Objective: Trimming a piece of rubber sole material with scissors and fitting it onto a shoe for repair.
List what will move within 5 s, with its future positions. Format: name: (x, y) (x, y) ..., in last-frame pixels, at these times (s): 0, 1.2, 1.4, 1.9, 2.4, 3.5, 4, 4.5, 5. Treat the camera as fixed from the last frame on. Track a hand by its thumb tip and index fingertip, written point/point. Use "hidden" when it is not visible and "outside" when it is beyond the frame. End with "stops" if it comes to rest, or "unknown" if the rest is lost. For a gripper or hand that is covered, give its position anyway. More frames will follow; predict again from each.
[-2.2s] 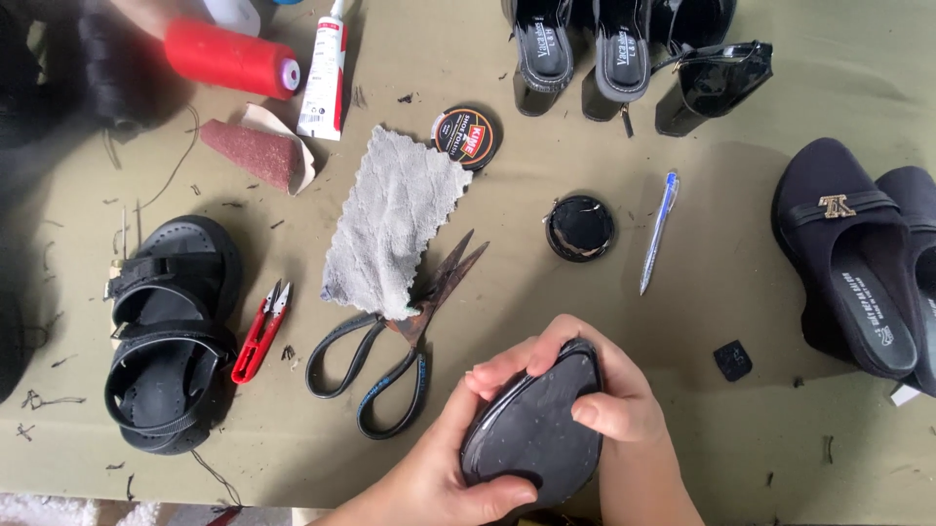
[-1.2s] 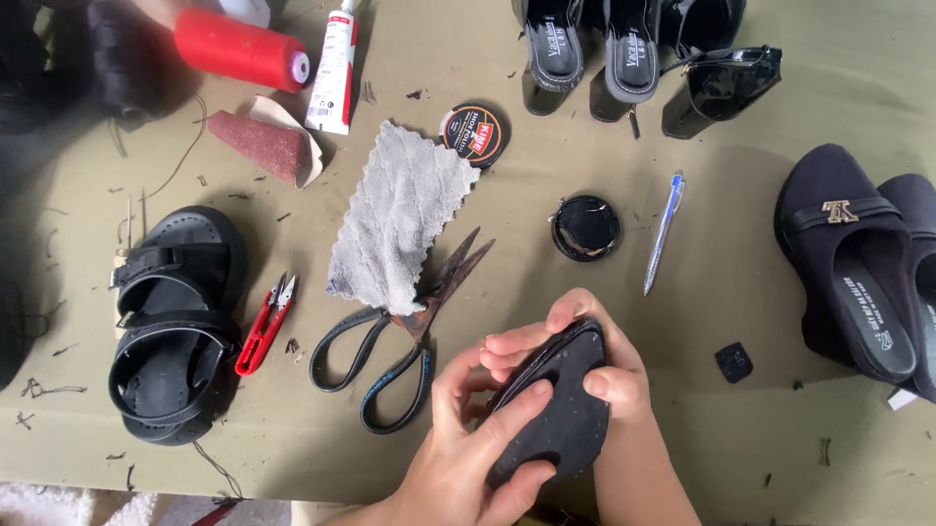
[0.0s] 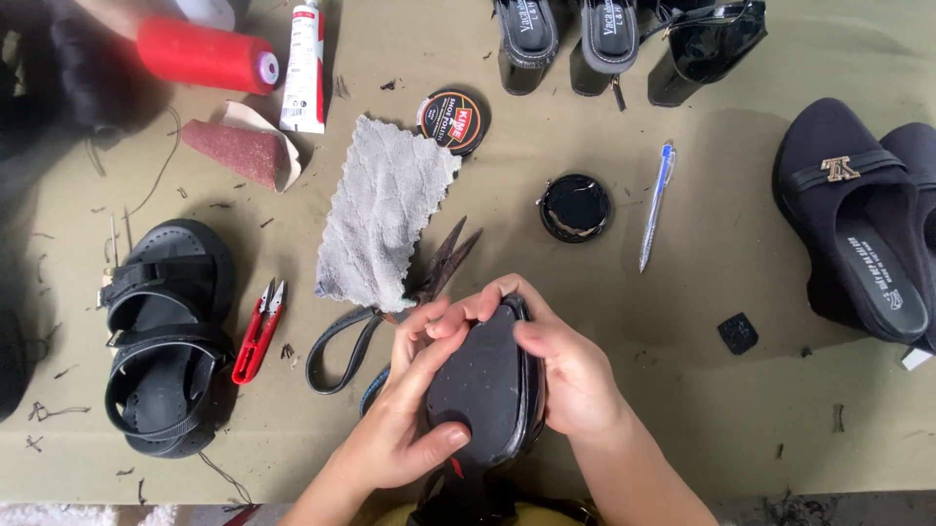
black patent high-heeled shoe: (483, 392) (535, 388) (507, 390) (480, 369) (484, 358) (472, 350) (480, 338) (555, 334) (544, 364)
left hand: (461, 433)/(468, 330) (549, 451)/(501, 326) (513, 439)/(542, 420) (485, 383)/(528, 366) (478, 378)/(526, 350) (451, 350)/(448, 276) (475, 348)/(451, 272) (578, 471)/(563, 352) (325, 268)/(326, 240)
right hand: (515, 329)/(489, 321) (603, 424)/(599, 353) (580, 376)/(583, 326) (555, 336)/(513, 282) (557, 292)/(517, 277) (502, 193)/(473, 216) (494, 192)/(468, 213) (548, 212)/(525, 256) (566, 229)/(537, 262)

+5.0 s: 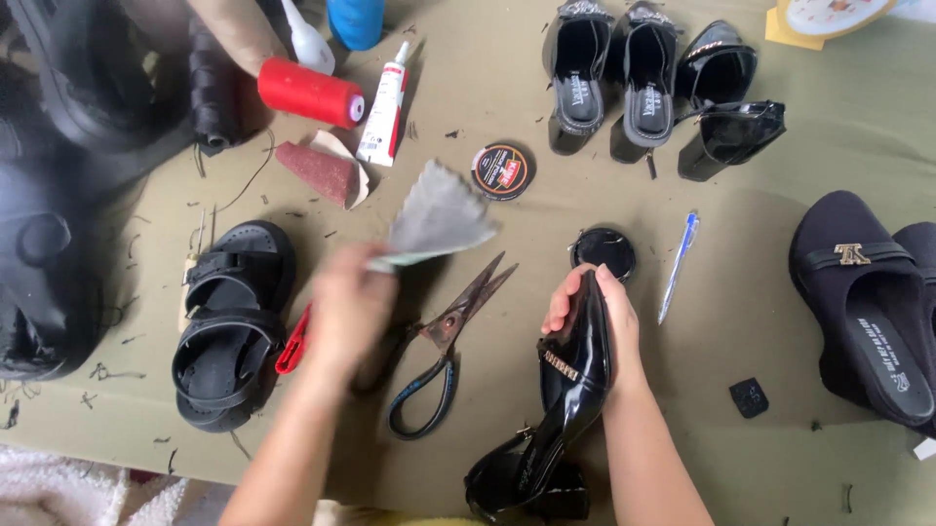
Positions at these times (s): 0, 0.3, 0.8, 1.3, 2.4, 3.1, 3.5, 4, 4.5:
black patent high-heeled shoe: (567, 387) (561, 394) (565, 380) (543, 384) (526, 384) (511, 379) stops
grey and green cloth: (434, 219) (206, 225) (203, 237) stops
left hand: (384, 274)/(389, 250) (180, 264)/(62, 217) (594, 384)/(560, 289) (552, 402)/(543, 315) (539, 406)/(519, 322) (525, 392)/(502, 315) (523, 386)/(502, 308) (529, 391)/(503, 312) (537, 392)/(506, 311)
right hand: (600, 268)/(571, 294) (585, 270)/(560, 294) (586, 281)/(554, 307) (567, 316)/(533, 297) (553, 328)/(507, 333) (534, 333)/(532, 318) (533, 338)/(527, 317) (535, 340)/(529, 316) (536, 342)/(529, 325)

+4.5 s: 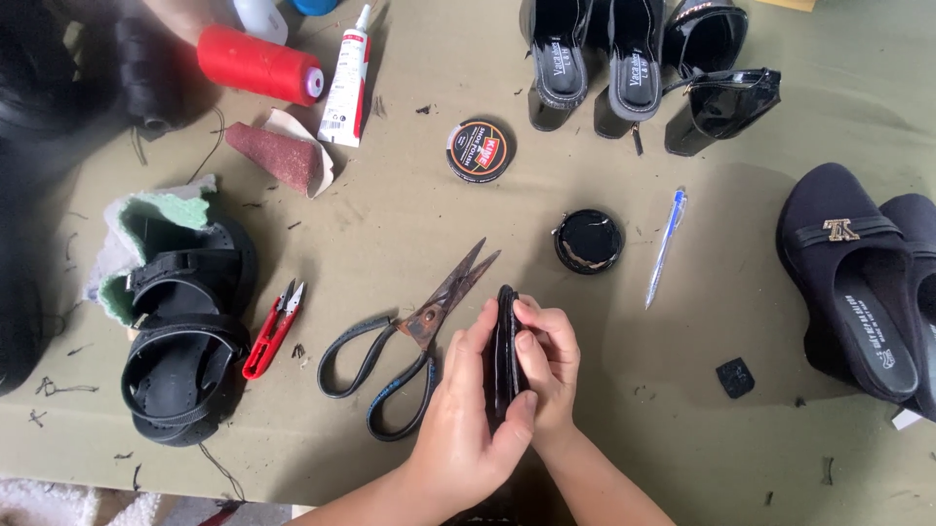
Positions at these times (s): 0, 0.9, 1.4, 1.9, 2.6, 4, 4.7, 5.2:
small white glue bottle: (260, 19) (260, 19) (260, 19) (260, 19) (258, 16) (414, 154) (432, 174) (456, 190)
left hand: (525, 395)/(490, 308) (272, 57)/(257, 16) (374, 75)/(349, 10) (377, 87)/(357, 23) (240, 15)/outside (409, 173)/(385, 116) (443, 166)/(452, 149) (462, 179)/(478, 173)
right hand: (524, 338)/(516, 320) (521, 329)/(513, 313) (531, 330)/(520, 309) (530, 329)/(521, 307) (529, 322)/(519, 302) (521, 302)/(513, 289) stops

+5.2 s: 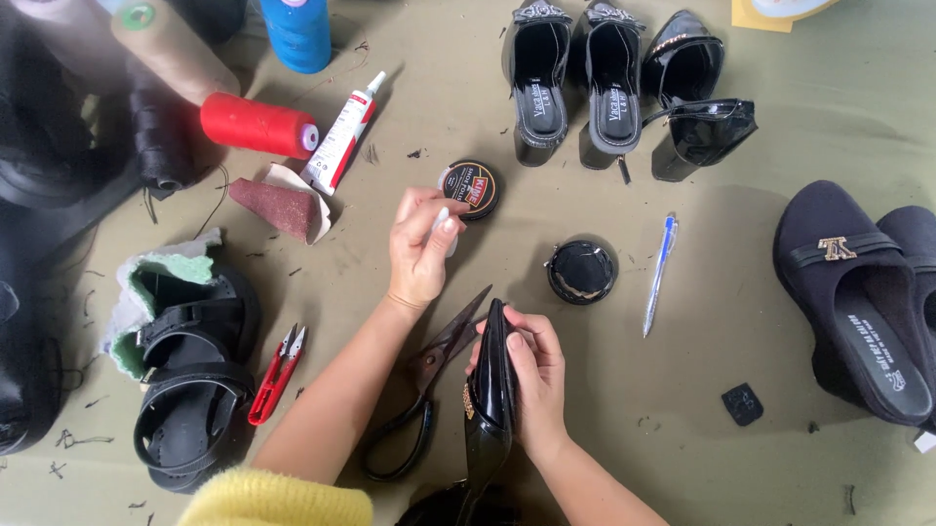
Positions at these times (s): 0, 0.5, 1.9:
left hand: (448, 220)/(466, 212) (451, 211)/(469, 194) (407, 257)/(387, 194)

